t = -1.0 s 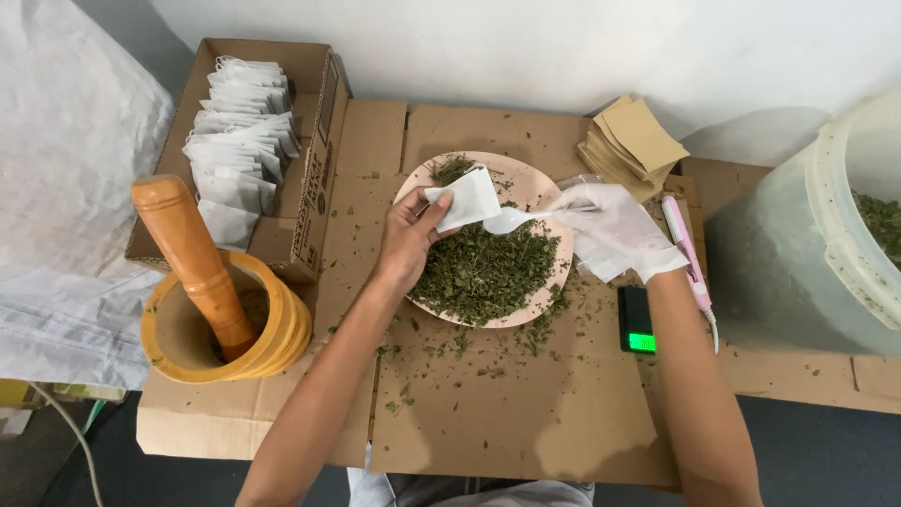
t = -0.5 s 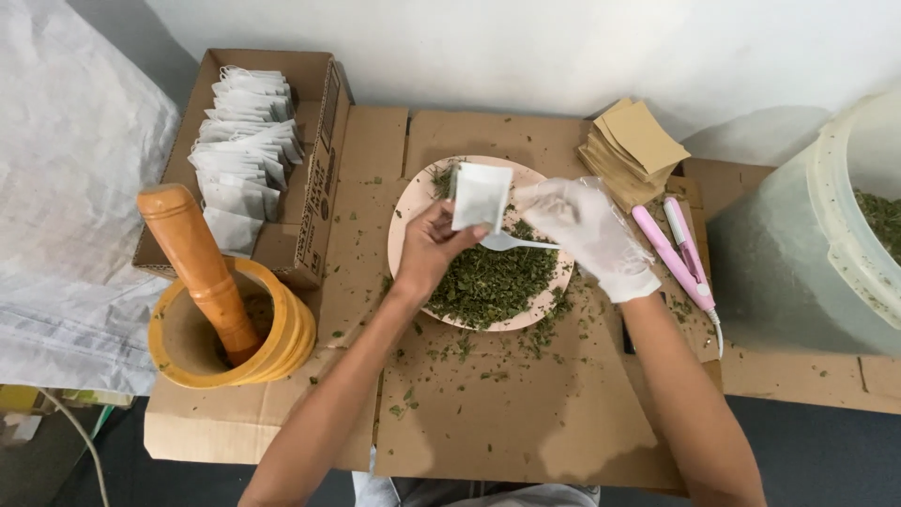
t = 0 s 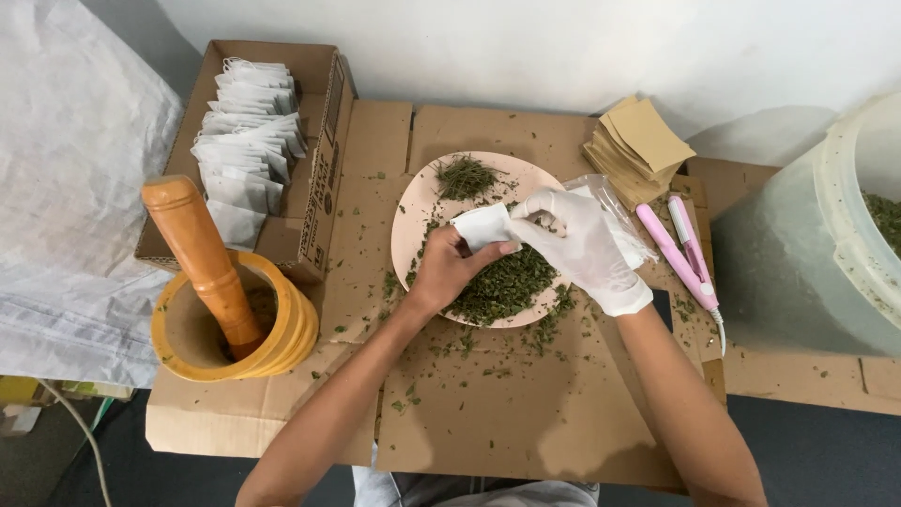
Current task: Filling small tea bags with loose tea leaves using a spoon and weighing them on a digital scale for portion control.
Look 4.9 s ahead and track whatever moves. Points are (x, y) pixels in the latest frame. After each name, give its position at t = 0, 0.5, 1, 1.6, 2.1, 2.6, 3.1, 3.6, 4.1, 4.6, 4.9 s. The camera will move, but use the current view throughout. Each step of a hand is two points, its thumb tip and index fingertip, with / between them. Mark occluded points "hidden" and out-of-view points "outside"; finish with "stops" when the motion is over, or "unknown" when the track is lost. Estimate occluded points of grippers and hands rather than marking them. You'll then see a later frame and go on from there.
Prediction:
white filled tea bag: (486, 227) (490, 231) (531, 253) (665, 297) (664, 307) (664, 307) (664, 307) (664, 307) (664, 307) (664, 307) (678, 295)
left hand: (504, 253)/(503, 229) (510, 257)/(509, 232) (508, 245)/(517, 250) (506, 235)/(521, 236) (504, 235)/(519, 236) (503, 231)/(516, 236) (503, 232)/(518, 236) (504, 233)/(517, 238) (501, 233)/(514, 238) (500, 232)/(513, 237) (501, 233)/(512, 217)
right hand: (504, 223)/(504, 216) (511, 226)/(517, 220) (555, 246)/(560, 238) (684, 317)/(693, 315) (691, 316)/(695, 320) (727, 328)/(732, 325) (726, 328)/(728, 325) (728, 327)/(728, 326) (723, 327)/(724, 333) (705, 324)/(716, 323) (714, 303)/(711, 299)

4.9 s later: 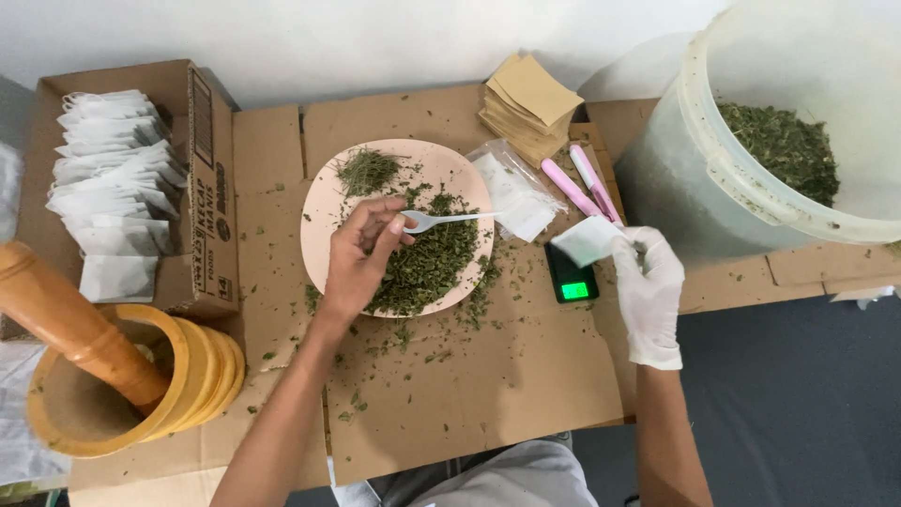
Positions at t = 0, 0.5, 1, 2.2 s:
white filled tea bag: (587, 241) (447, 242) (372, 182) (92, 214)
white plastic spoon: (448, 218) (432, 219) (419, 220) (419, 220)
left hand: (399, 221)/(407, 203) (434, 238)/(439, 237) (342, 206)/(336, 190) (72, 260)/(82, 266)
right hand: (619, 241)/(615, 238) (453, 230)/(455, 224) (389, 199)/(387, 187) (105, 209)/(100, 203)

